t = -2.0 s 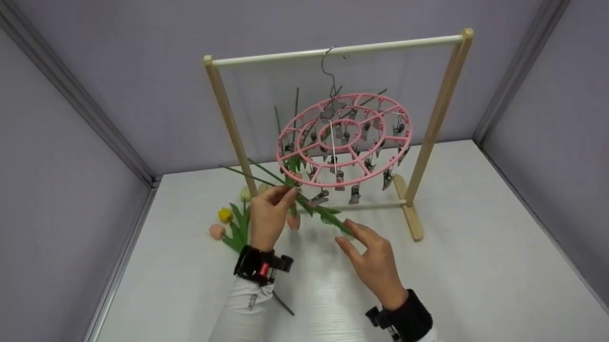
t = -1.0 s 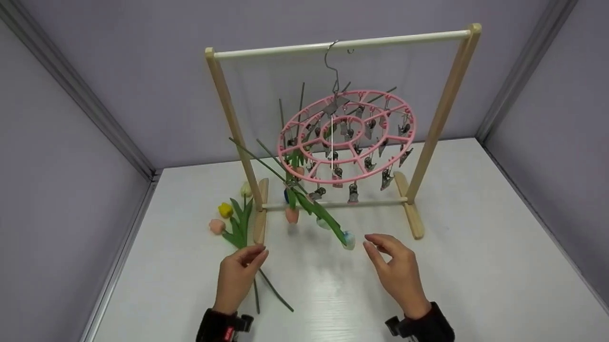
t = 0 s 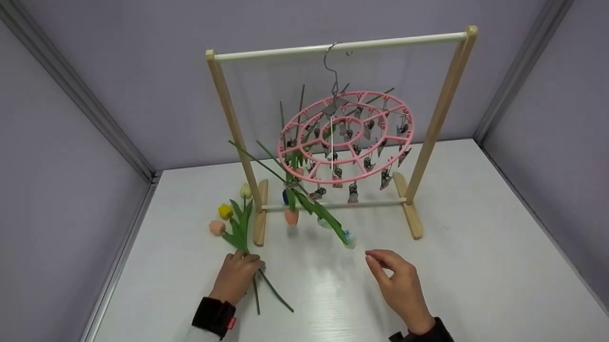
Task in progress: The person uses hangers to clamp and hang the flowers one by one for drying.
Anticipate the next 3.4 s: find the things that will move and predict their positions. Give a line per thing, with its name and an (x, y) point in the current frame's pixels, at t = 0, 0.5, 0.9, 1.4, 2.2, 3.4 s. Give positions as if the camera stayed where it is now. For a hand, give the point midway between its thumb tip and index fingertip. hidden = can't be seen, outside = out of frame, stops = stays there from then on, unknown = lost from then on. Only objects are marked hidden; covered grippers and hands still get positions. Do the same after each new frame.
peach tulip: (245, 253) (249, 254) (251, 255) (291, 269) (344, 256) (347, 251)
left hand: (260, 264) (266, 263) (273, 253) (300, 262) (348, 248) (348, 239)
right hand: (366, 253) (367, 255) (367, 257) (356, 266) (339, 271) (366, 197)

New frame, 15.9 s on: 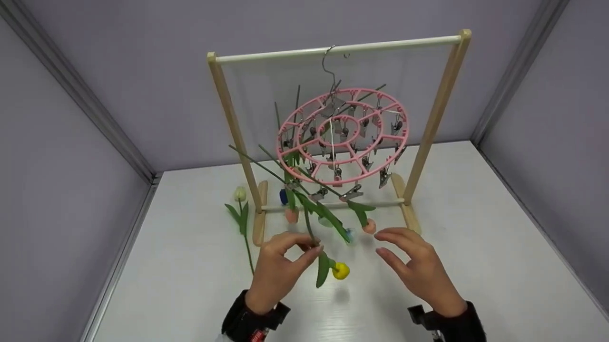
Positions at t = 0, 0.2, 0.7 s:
yellow tulip: (318, 247) (328, 244) (340, 234)
left hand: (322, 244) (333, 243) (343, 233)
right hand: (375, 243) (363, 245) (345, 243)

